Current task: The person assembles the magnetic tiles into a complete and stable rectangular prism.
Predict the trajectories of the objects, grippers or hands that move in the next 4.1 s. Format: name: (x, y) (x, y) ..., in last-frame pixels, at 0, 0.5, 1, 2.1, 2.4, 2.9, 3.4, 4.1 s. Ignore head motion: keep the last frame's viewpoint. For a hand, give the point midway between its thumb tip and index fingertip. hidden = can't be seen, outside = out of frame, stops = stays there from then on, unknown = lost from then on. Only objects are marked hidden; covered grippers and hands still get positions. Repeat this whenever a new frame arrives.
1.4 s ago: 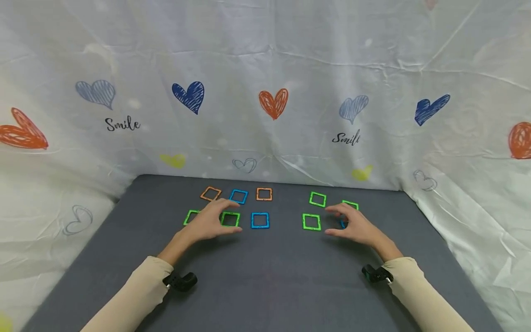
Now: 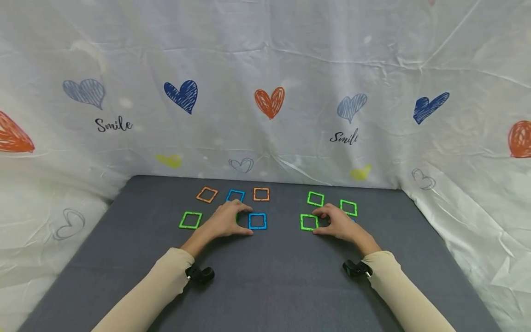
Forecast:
green square magnetic tile: (309, 222) (309, 222) (307, 221) (310, 222) (310, 222) (310, 223) (303, 223) (292, 223)
left hand: (251, 222) (252, 222) (252, 222) (253, 222) (253, 222) (253, 219) (256, 220) (262, 221)
right hand: (311, 224) (310, 224) (310, 221) (309, 224) (309, 224) (309, 225) (302, 225) (291, 224)

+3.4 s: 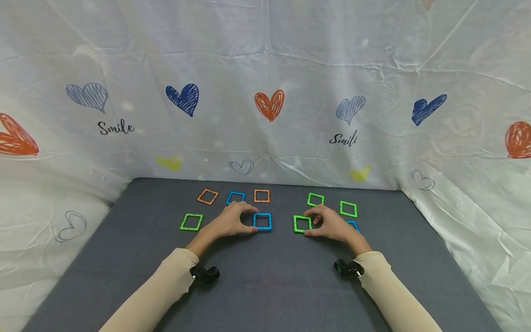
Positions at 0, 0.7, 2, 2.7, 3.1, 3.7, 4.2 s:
green square magnetic tile: (303, 224) (292, 224) stops
left hand: (256, 221) (262, 222) (262, 225) (237, 223) (222, 221) (217, 221) (222, 226)
right hand: (302, 226) (291, 225) stops

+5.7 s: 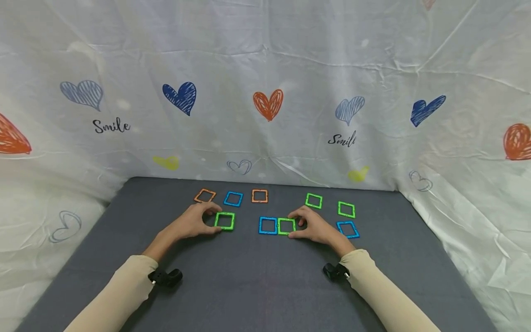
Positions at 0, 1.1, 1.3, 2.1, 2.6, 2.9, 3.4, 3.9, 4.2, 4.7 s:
green square magnetic tile: (225, 220) (233, 221) (235, 221) (245, 222) (248, 223) (249, 223) (250, 223) (252, 221) stops
left hand: (219, 221) (228, 221) (231, 222) (242, 222) (244, 222) (246, 222) (247, 221) (250, 220) (252, 218) (255, 218)

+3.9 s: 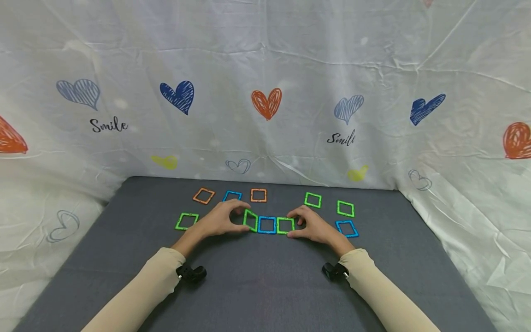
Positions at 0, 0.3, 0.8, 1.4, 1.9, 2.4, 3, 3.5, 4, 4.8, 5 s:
right hand: (286, 227) (285, 227) (285, 227) (285, 227) (285, 226) (310, 222) (341, 230) (358, 236) (357, 235) (350, 237) (349, 237)

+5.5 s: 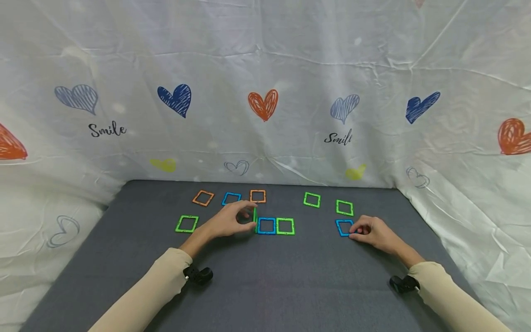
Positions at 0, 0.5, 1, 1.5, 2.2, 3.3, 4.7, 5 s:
blue square magnetic tile: (346, 228) (348, 228) (345, 227) (328, 221) (307, 218) (289, 224) (274, 231) (269, 231)
right hand: (349, 236) (350, 238) (347, 234) (333, 226) (312, 220) (295, 221) (277, 225) (272, 226)

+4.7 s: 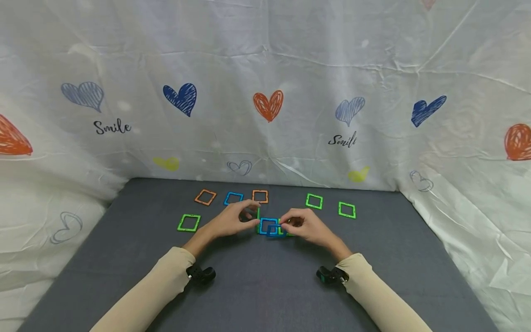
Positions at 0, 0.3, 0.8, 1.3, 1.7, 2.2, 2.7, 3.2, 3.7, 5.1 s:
right hand: (279, 226) (275, 226) (271, 226) (269, 226) (268, 227) (268, 227) (269, 227) (297, 222) (335, 224) (350, 216)

